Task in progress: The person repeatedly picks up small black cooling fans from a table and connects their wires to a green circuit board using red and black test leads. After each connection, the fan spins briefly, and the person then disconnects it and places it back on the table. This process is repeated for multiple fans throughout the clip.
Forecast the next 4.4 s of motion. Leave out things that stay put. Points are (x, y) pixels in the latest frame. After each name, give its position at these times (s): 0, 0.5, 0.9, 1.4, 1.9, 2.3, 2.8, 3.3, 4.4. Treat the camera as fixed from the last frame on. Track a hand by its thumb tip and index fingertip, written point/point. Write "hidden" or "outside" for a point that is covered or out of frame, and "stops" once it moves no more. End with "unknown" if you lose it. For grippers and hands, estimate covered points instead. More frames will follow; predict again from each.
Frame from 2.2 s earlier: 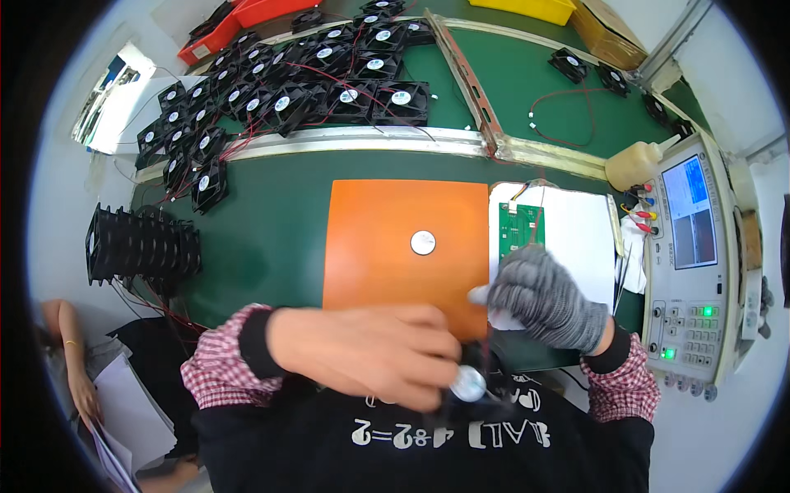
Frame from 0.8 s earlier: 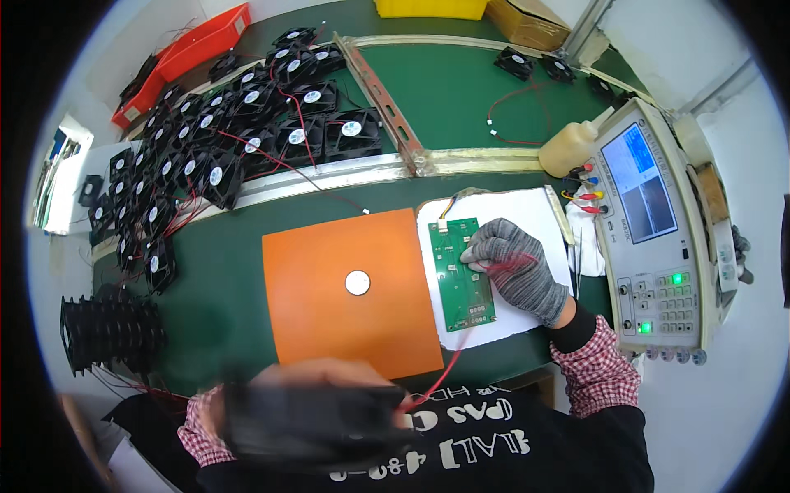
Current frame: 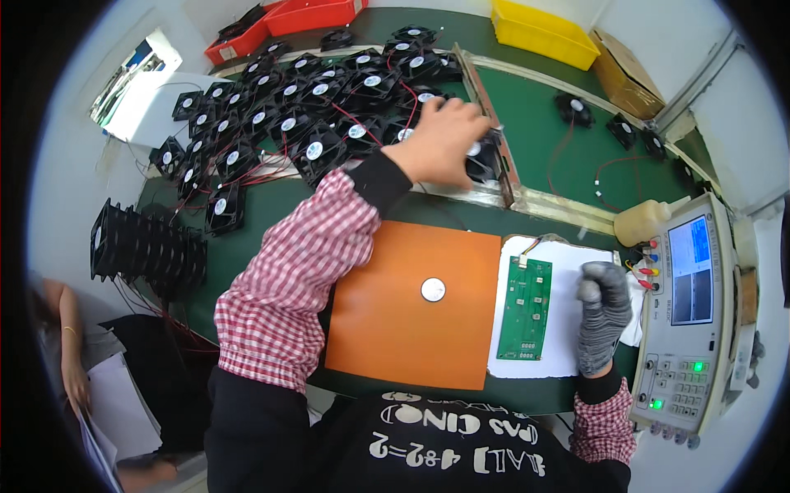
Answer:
black cooling fan: (476, 155) (460, 229) (439, 307) (445, 422) (447, 407) (568, 117) (568, 117) (568, 117) hidden
black cooling fan: hidden hidden hidden hidden hidden hidden (516, 352) (467, 428) (500, 363)
left hand: (465, 182)/(489, 126) (340, 255)/(395, 223) (421, 292)/(465, 276) (445, 419)/(470, 404) (437, 463)/(469, 380) (447, 90)/(441, 50) (461, 376)/(470, 369) (385, 432)/(390, 437) (439, 369)/(476, 317)
right hand: (579, 286)/(589, 270) (560, 306)/(549, 297) (539, 296)/(542, 287) (530, 305)/(536, 296) (531, 304)/(536, 293) (555, 293)/(562, 286) (516, 347)/(522, 296) (508, 383)/(491, 365) (532, 300)/(531, 288)

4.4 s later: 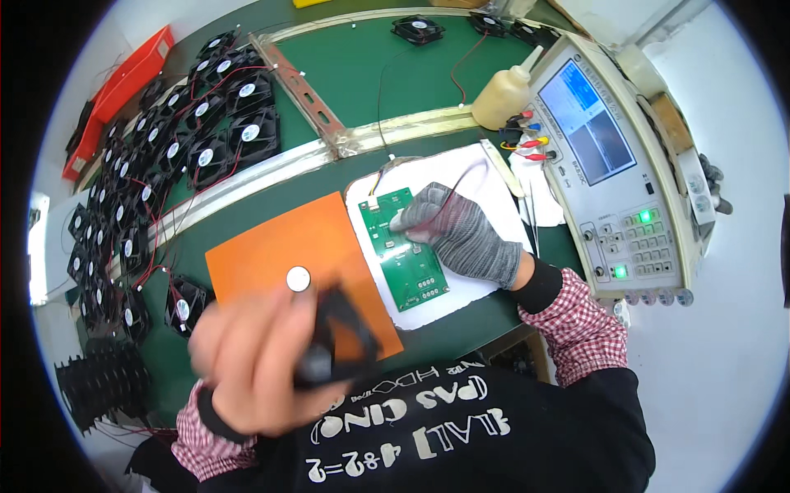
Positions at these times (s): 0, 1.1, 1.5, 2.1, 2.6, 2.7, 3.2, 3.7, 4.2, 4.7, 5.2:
black cooling fan: (328, 348) (346, 36) (346, 36) hidden hidden hidden hidden hidden hidden hidden hidden
black cooling fan: (253, 138) (279, 143) (44, 236) (311, 288) (309, 293) (321, 329) (255, 433) (361, 48) (361, 48) hidden hidden
black cooling fan: (209, 160) (209, 160) (209, 160) (209, 160) (209, 160) (209, 160) (209, 160) (253, 133) (267, 194) (298, 282) (291, 291)
left hand: (331, 361)/(299, 304) (295, 198)/(284, 204) (59, 249)/(49, 230) (336, 328)/(304, 232) (334, 323)/(312, 241) (338, 343)/(314, 290) (221, 385)/(176, 357) (256, 157)/(247, 151) (180, 212)/(152, 213) (302, 284)/(286, 252) (314, 326)/(300, 230)
right hand: (411, 237)/(401, 227) (413, 243)/(405, 191) (441, 342)/(425, 337) (412, 240)/(417, 225) (406, 249)/(409, 232) (412, 246)/(412, 230) (404, 240)/(405, 227) (404, 220)/(411, 193) (445, 387)/(427, 383) (416, 236)/(401, 219) (415, 236)/(407, 225)

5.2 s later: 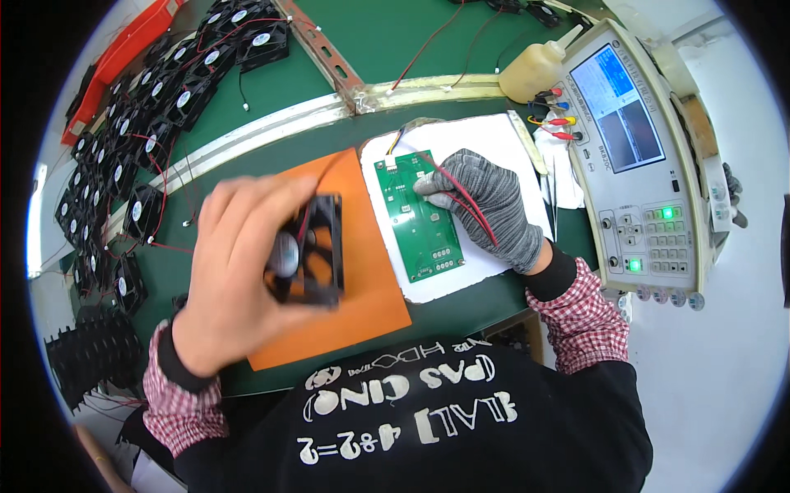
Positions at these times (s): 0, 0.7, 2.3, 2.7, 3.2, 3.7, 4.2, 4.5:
black cooling fan: (296, 251) (257, 432) (309, 10) hidden hidden hidden hidden hidden
black cooling fan: (181, 274) (181, 274) (123, 214) (321, 236) (321, 281) (241, 428) (382, 33) outside
black cooling fan: (263, 44) (263, 44) (263, 44) (263, 44) (263, 44) (263, 44) (263, 44) (282, 59)
left hand: (317, 292)/(312, 183) (320, 443)/(202, 382) (161, 232)/(121, 148) (340, 288)/(322, 191) (341, 319)/(308, 228) (267, 442)/(170, 365) (329, 74)/(322, 12) (275, 90)/(271, 78)
right hand: (432, 201)/(425, 188) (426, 207)/(412, 195) (465, 183)/(449, 167) (433, 194)/(429, 181) (420, 212)/(441, 197) (421, 212)/(440, 200) (430, 196)/(447, 182) (445, 179)/(460, 142)

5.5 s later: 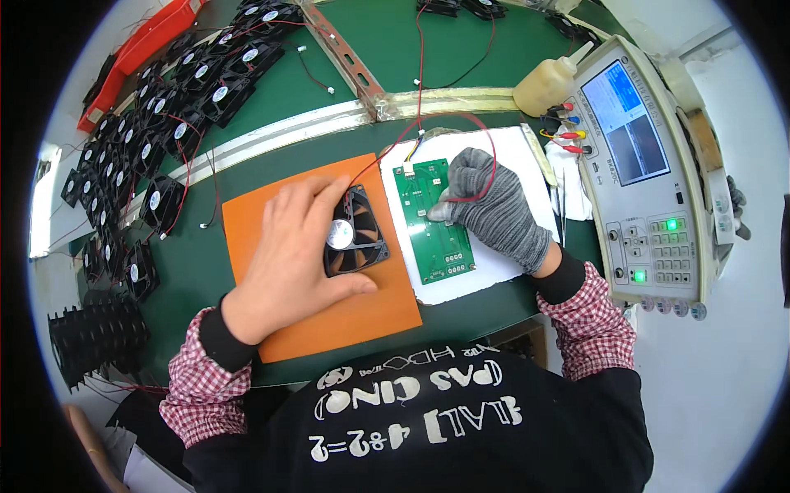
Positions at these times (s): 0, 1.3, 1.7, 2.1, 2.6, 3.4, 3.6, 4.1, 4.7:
black cooling fan: (347, 233) outside outside hidden hidden hidden hidden hidden hidden
black cooling fan: hidden (241, 90) (422, 322) (239, 188) (166, 148) (318, 214) (343, 234) (273, 378) (409, 39)
black cooling fan: hidden (272, 61) (272, 61) (272, 61) (272, 61) (272, 61) (272, 61) (272, 61) (215, 84)
left hand: (358, 274)/(346, 184) (258, 100)/(245, 83) (376, 367)/(380, 362) (248, 220)/(243, 204) (179, 177)/(184, 161) (317, 250)/(313, 202) (355, 280)/(349, 187) (326, 381)/(291, 271) (345, 65)/(335, 31)
right hand: (435, 215)/(457, 197) (468, 180)/(478, 164) (431, 275)/(401, 239) (465, 206)/(451, 194) (491, 300)/(472, 306) (457, 202)/(454, 196) (450, 199)/(454, 192) (446, 211)/(447, 198) (469, 182)/(469, 170)

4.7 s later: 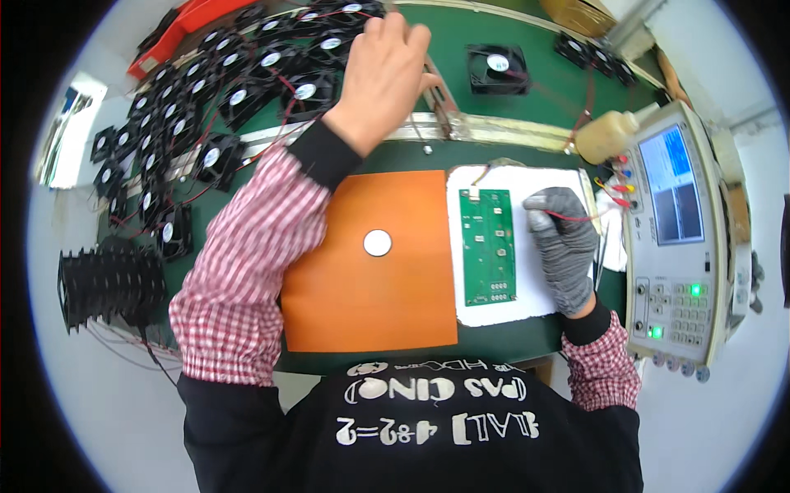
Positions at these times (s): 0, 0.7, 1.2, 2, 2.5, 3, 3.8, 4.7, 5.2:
black cooling fan: (300, 62) (194, 99) (394, 241) (226, 362) (500, 72) (500, 72) hidden hidden hidden
black cooling fan: hidden hidden hidden hidden hidden (456, 189) (400, 247) (524, 119) (505, 24)
black cooling fan: hidden hidden hidden hidden hidden (353, 51) (353, 51) (353, 51) (419, 107)
left hand: (431, 77)/(428, 41) (255, 66)/(221, 26) (399, 291)/(422, 197) (327, 386)/(315, 316) (373, 52)/outside (451, 215)/(472, 133) (402, 291)/(407, 194) (480, 161)/(492, 65) (412, 158)/(401, 159)
right hand: (527, 218)/(529, 207) (504, 311)/(504, 302) (501, 237)/(495, 219) (502, 237)/(502, 226) (520, 224)/(524, 209) (468, 319)/(468, 281) (506, 231)/(499, 217) (518, 232)/(516, 223) (499, 255)/(534, 201)

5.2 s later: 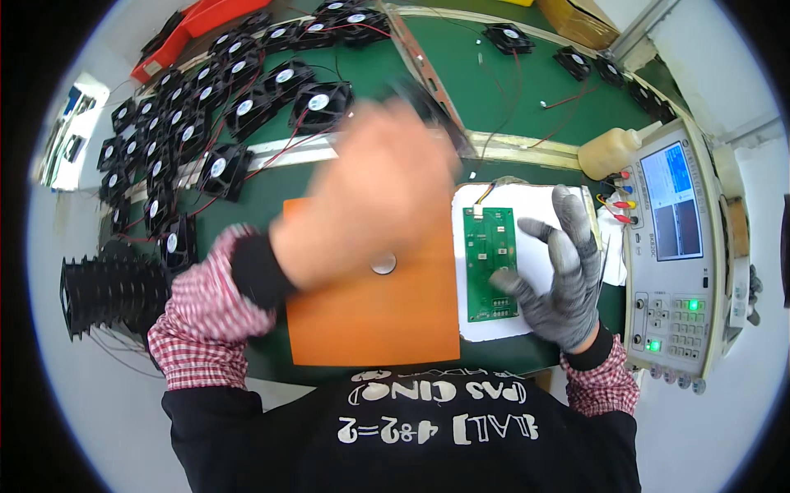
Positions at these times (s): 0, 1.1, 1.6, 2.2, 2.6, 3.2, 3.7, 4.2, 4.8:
black cooling fan: (417, 126) (403, 267) (319, 430) (494, 65) (494, 65) hidden hidden hidden hidden
black cooling fan: (321, 106) (321, 106) (321, 106) (330, 99) (481, 418) (406, 279) (426, 323) (336, 471) (529, 60)
black cooling fan: (249, 111) (249, 111) (249, 111) (249, 111) (249, 111) (249, 111) (249, 111) (249, 111) (328, 96)
left hand: (411, 180)/(399, 182) (402, 314)/(419, 227) (372, 452)/(367, 351) (347, 95)/(334, 90) (423, 419)/(419, 411) (371, 280)/(373, 238) (407, 336)/(432, 301) (278, 400)/(289, 377) (345, 104)/(311, 65)
right hand: (500, 276)/(536, 225) (502, 253)/(507, 247) (496, 259)/(503, 245) (511, 246)/(519, 229) (476, 325)/(462, 298) (500, 250)/(501, 237) (497, 255)/(489, 245) (494, 255)/(494, 248) (526, 238)/(533, 223)

